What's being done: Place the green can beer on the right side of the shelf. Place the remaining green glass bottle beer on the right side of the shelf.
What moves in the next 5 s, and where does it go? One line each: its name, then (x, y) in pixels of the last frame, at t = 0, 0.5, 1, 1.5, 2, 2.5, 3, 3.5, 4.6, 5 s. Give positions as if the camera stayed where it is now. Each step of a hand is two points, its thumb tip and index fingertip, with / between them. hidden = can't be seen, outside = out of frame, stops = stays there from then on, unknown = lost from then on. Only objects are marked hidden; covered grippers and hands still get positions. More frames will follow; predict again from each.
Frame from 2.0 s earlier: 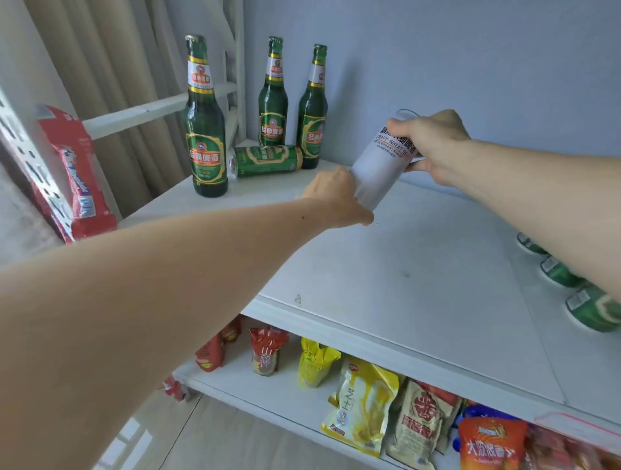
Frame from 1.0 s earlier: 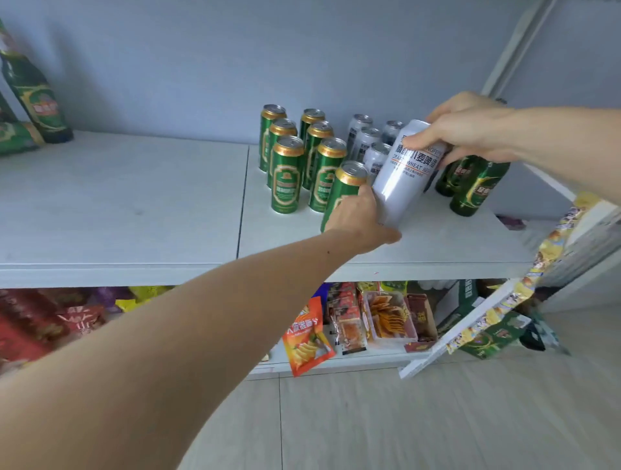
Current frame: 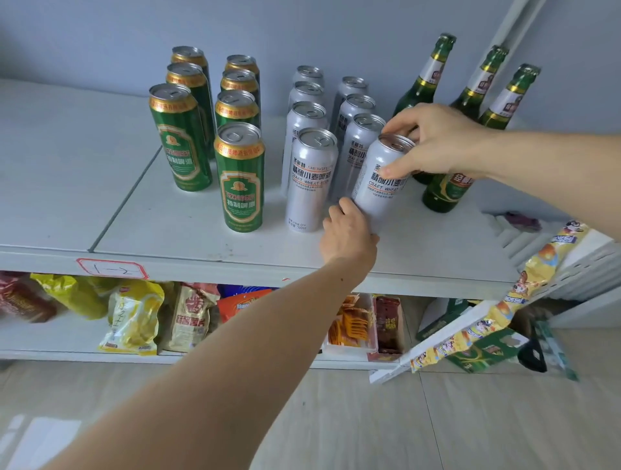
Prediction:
silver beer can: (380, 180) (368, 179) (368, 179) (363, 188) stops
left hand: (374, 235)/(349, 210) (364, 231)/(341, 212) (358, 227)/(341, 213) (354, 234)/(338, 219) (222, 224)/(206, 210) outside outside outside outside outside
right hand: (377, 174)/(378, 135) (365, 175)/(373, 128) (369, 180)/(371, 132) (377, 177)/(372, 119) (232, 142)/(216, 93) outside outside outside outside outside

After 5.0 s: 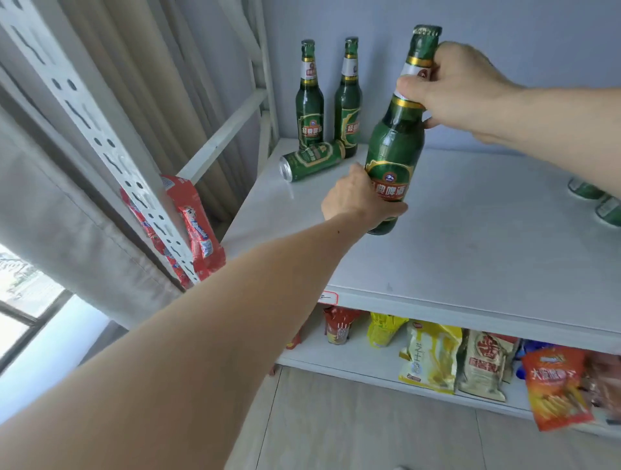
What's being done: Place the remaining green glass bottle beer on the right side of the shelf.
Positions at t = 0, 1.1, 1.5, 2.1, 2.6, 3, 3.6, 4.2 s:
green glass beer bottle: (397, 147) outside outside outside outside outside outside outside
left hand: (406, 205)/(366, 179) outside outside outside outside outside outside outside
right hand: (403, 81)/(411, 89) outside outside outside outside outside outside outside

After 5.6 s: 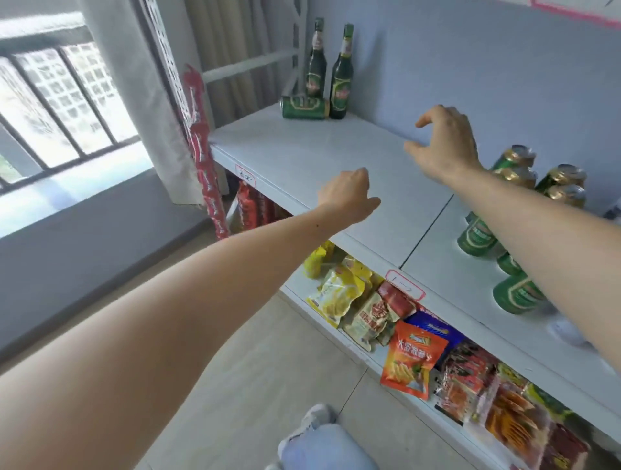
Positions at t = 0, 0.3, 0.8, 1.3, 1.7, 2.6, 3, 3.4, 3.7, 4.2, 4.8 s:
green beer can: (306, 108) (306, 108) (306, 108) (306, 108) (311, 111) (324, 118) (376, 142) (452, 188) (480, 227) (492, 243) (484, 245)
left hand: (375, 195)/(363, 186) (314, 154)/(301, 146) (252, 120)/(243, 114) (263, 123)/(259, 111) (290, 120)/(286, 99) (299, 134)/(294, 112) (342, 168)/(343, 145) (412, 222)/(411, 196) (451, 265)/(442, 235) (471, 278)/(458, 247) (466, 270)/(456, 241)
right hand: (411, 138)/(423, 122) (350, 106)/(360, 90) (298, 99)/(307, 89) (302, 115)/(318, 104) (312, 110)/(325, 110) (329, 95)/(340, 102) (367, 108)/(393, 118) (446, 158)/(466, 159) (470, 206)/(490, 191) (483, 226)/(507, 205) (475, 235)/(508, 199)

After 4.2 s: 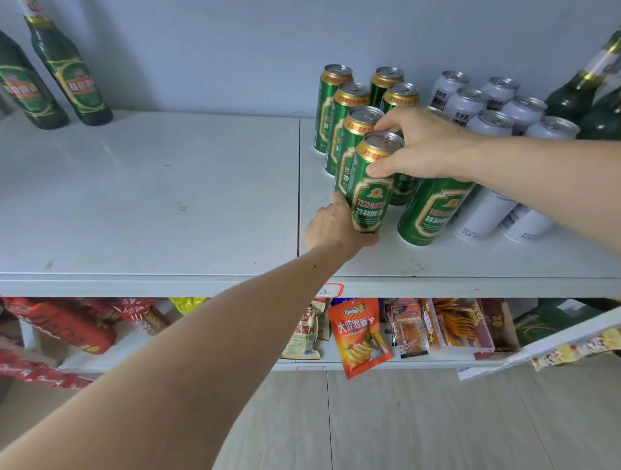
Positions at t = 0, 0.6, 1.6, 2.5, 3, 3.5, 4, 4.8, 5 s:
green beer can: (374, 184) (369, 190) hidden hidden hidden hidden hidden (361, 187) (361, 187)
green glass beer bottle: (68, 68) (68, 68) (68, 68) (57, 57) (68, 55) (70, 57) (59, 82) (331, 196) (500, 223)
left hand: (378, 235)/(345, 208) (370, 230)/(340, 202) (81, 171)/(73, 148) (65, 93)/(31, 67) (88, 104)/(54, 74) (88, 102)/(46, 65) (72, 134)/(40, 105) (322, 298)/(289, 214) (489, 339)/(426, 243)
right hand: (363, 170)/(369, 130) (362, 185)/(368, 122) (115, 132)/(114, 89) outside (13, 6)/outside (14, 1)/outside outside (322, 29)/(366, 47) (563, 65)/(566, 82)

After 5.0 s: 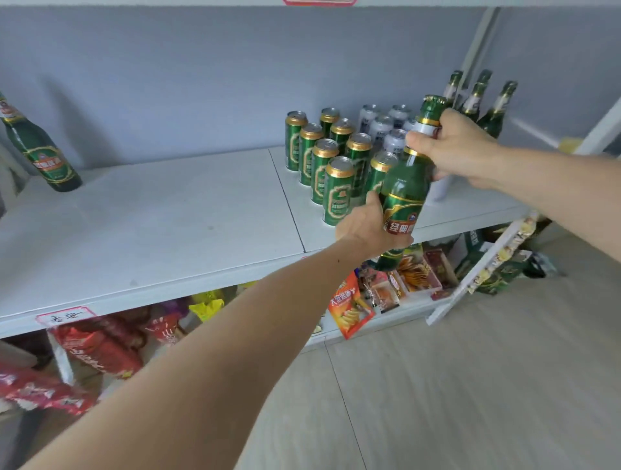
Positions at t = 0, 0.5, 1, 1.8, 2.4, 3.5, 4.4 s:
green glass beer bottle: (406, 190) (521, 156) (542, 131) (501, 143) (492, 146) stops
left hand: (412, 238)/(379, 207) (515, 201)/(482, 176) (539, 169)/(506, 150) (495, 171)/(469, 159) (488, 173)/(464, 164) (480, 174)/(471, 167) (154, 223)/(139, 218)
right hand: (407, 133)/(413, 134) (520, 111)/(521, 113) (542, 94)/(543, 91) (507, 114)/(507, 107) (498, 123)/(499, 111) (486, 114)/(485, 83) (176, 159)/(153, 125)

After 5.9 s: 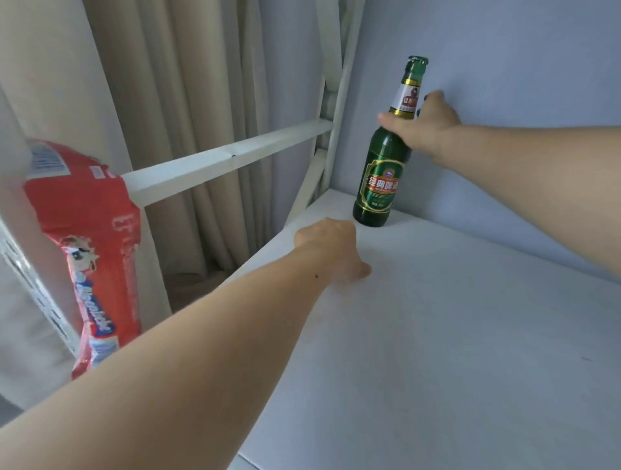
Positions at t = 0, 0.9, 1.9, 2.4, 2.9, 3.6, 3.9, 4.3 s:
green glass beer bottle: (386, 157) (463, 177) hidden hidden hidden hidden hidden hidden
left hand: (370, 264)/(346, 241) (440, 287)/(390, 236) unknown
right hand: (380, 112)/(419, 103) (472, 97)/(487, 104) unknown

